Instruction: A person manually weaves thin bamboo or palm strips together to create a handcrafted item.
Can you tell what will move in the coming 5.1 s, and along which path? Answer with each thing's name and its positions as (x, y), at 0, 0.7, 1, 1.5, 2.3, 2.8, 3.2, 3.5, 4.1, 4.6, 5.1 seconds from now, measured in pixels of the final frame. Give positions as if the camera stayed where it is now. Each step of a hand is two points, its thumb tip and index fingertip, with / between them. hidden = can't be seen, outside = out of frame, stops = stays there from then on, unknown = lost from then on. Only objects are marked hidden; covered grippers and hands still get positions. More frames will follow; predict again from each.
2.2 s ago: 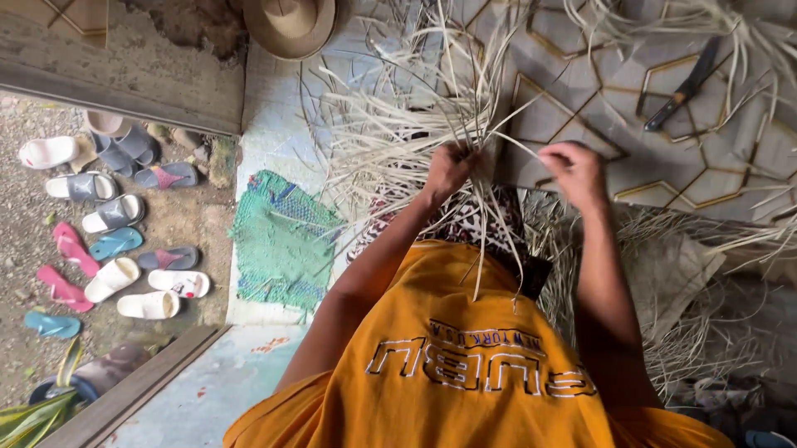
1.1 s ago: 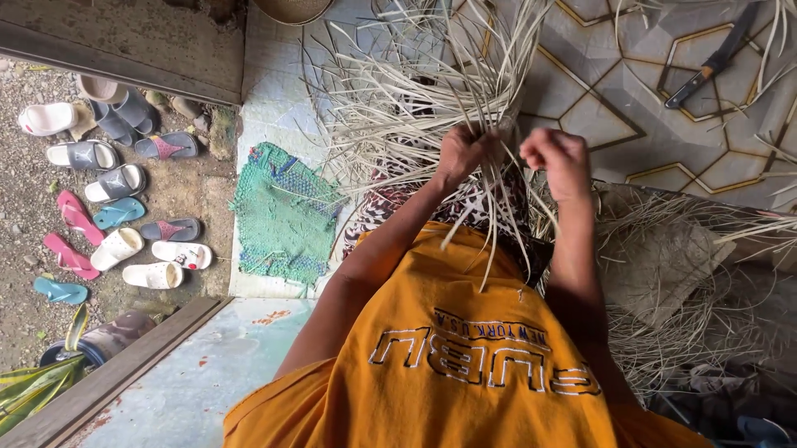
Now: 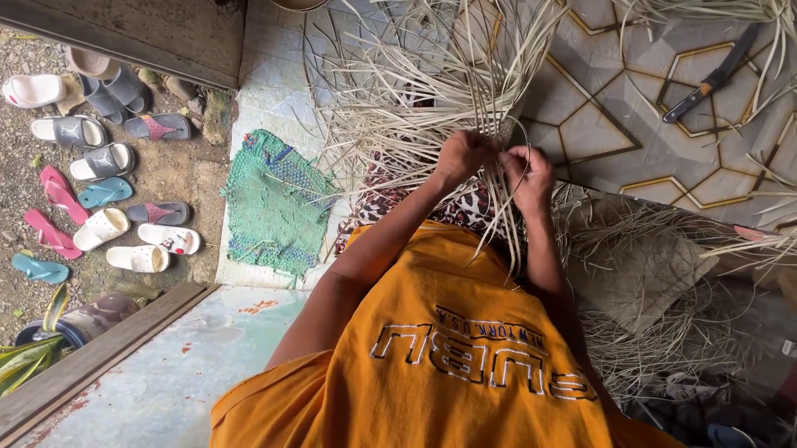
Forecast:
partly woven bundle of pale palm strips: (493, 126) (493, 127) (494, 122) (493, 113) (495, 113) (495, 111) (493, 110) (486, 106) (493, 120) stops
left hand: (497, 151)/(496, 161) (500, 149)/(501, 153) (496, 150)/(497, 135) (501, 143)/(496, 134) (497, 136)/(489, 121) (496, 130)/(494, 122) (498, 125)/(496, 119) (502, 126)/(498, 119) (488, 140)/(483, 137) (475, 142)/(477, 143) (484, 147)/(488, 151)
right hand: (499, 156)/(507, 154) (505, 147)/(510, 138) (507, 153)/(511, 141) (516, 131)/(507, 120) (507, 130)/(507, 124) (501, 127)/(508, 129) (498, 126)/(501, 127) (520, 152)/(518, 154) (501, 161)/(510, 172) (512, 156)/(516, 152) (505, 133)/(504, 132)

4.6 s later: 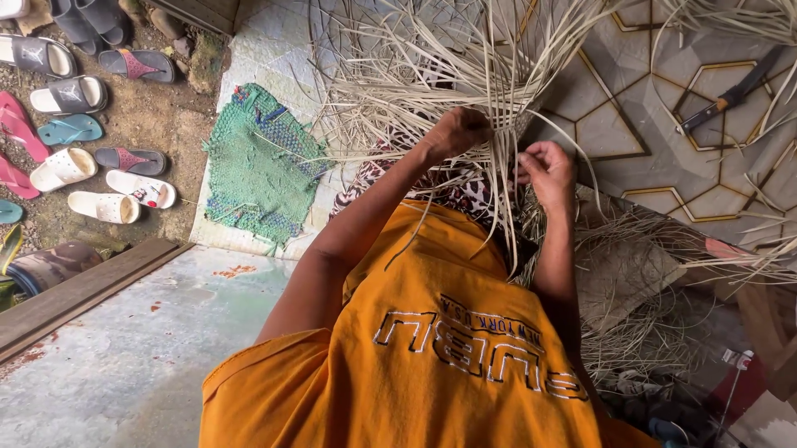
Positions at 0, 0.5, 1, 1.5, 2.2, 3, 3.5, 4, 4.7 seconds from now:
partly woven bundle of pale palm strips: (504, 118) (512, 116) (511, 110) (513, 111) (515, 107) (528, 105) stops
left hand: (491, 133)/(492, 135) (501, 140)/(504, 145) (507, 138)/(509, 146) (501, 136)/(504, 134) (513, 136)/(514, 137) (524, 139)/(527, 136) (527, 138)/(524, 141) (524, 141)/(524, 142) (530, 135)/(525, 139)
right hand: (525, 154)/(528, 150) (524, 129)/(524, 128) (509, 126)/(515, 119) (513, 142)/(516, 141) (516, 131)/(516, 131) (530, 127)/(531, 122) (527, 129)/(528, 127) (530, 128)/(541, 116) (534, 128)/(532, 127)

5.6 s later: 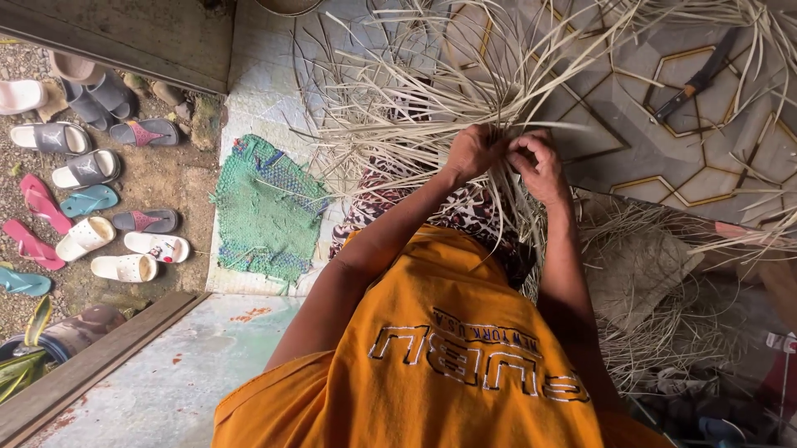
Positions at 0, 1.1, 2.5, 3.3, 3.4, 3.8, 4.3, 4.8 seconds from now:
partly woven bundle of pale palm strips: (501, 121) (508, 126) (500, 117) (508, 112) (508, 113) (498, 124) (488, 131) (492, 133)
left hand: (507, 145)/(500, 149) (501, 155)/(497, 148) (508, 145)/(493, 142) (503, 132)/(501, 135) (496, 128)/(495, 140) (491, 125)/(481, 145) (476, 151)/(473, 151) (485, 157)/(488, 159)
right hand: (509, 152)/(512, 148) (532, 87)/(539, 76) (507, 145)/(511, 142) (514, 171)/(513, 171) (528, 158)/(524, 142) (519, 149)/(512, 138) (505, 157)/(508, 137) (508, 144)/(507, 140)

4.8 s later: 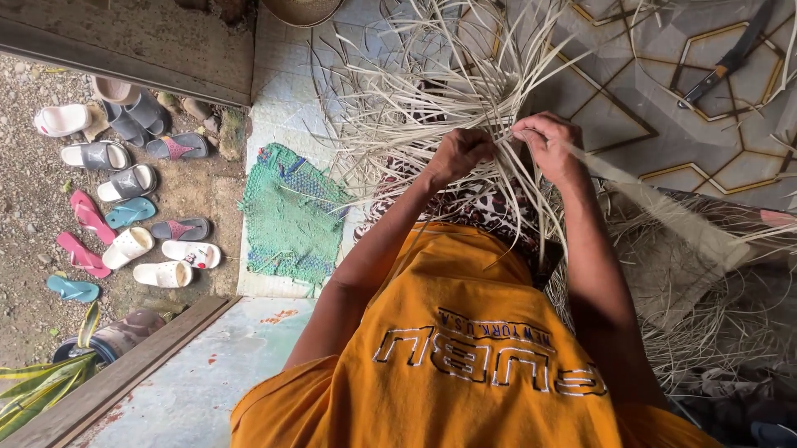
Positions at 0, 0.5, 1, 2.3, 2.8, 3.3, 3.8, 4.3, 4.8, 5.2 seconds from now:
left hand: (494, 148)/(497, 150) (499, 151)/(500, 156) (493, 144)/(497, 153) (507, 149)/(515, 139) (509, 146)/(509, 141) (505, 135)/(502, 139) (509, 139)/(506, 141) (512, 134)/(509, 138) (505, 142)/(497, 152) (500, 136)/(496, 146)
right hand: (517, 134)/(516, 130) (510, 130)/(509, 119) (507, 145)/(509, 144) (503, 136)/(508, 129) (507, 133)/(507, 131) (509, 142)/(508, 143) (509, 130)/(509, 123) (516, 122)/(512, 123) (512, 121)/(513, 122) (504, 145)/(507, 141)

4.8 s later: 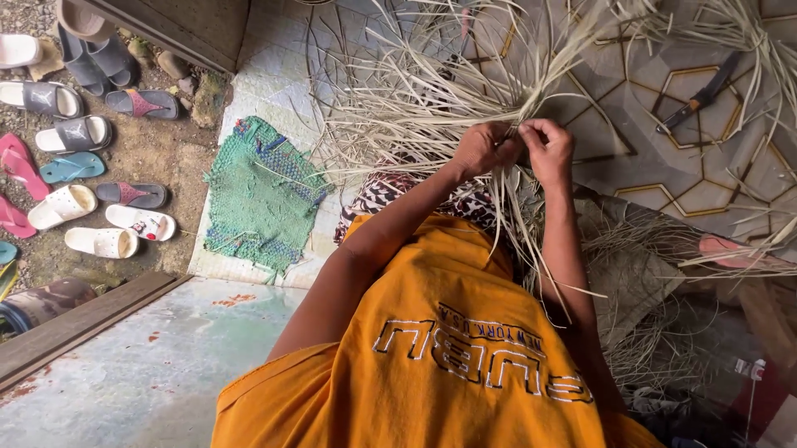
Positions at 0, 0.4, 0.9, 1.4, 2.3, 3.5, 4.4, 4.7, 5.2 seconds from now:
partly woven bundle of pale palm strips: (512, 117) (511, 119) (504, 123) (495, 118) (507, 115) (518, 121) (500, 126) stops
left hand: (517, 146)/(507, 154) (513, 139)/(507, 149) (504, 139)/(498, 150) (504, 140)/(501, 141) (513, 137)/(510, 132) (506, 107)/(500, 133) (492, 143)/(494, 142) (484, 146)/(487, 142) (487, 149)/(491, 149)
right hand: (523, 127)/(523, 127) (510, 150)/(513, 146) (530, 153)/(528, 144) (511, 103)/(513, 98) (514, 137)/(518, 135) (540, 135)/(529, 126) (518, 153)/(513, 131) (513, 157)/(513, 135) (511, 145)/(511, 138)

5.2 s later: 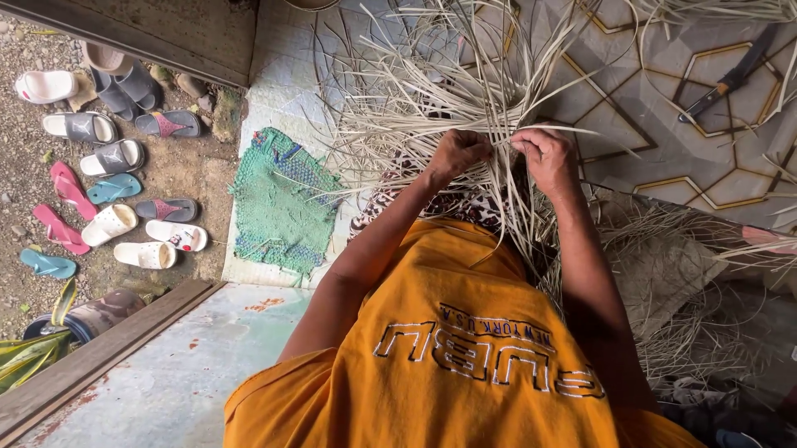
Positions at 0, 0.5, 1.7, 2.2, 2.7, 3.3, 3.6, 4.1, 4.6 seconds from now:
left hand: (490, 150)/(494, 150) (495, 151)/(500, 153) (496, 151)/(501, 146) (503, 149)/(508, 147) stops

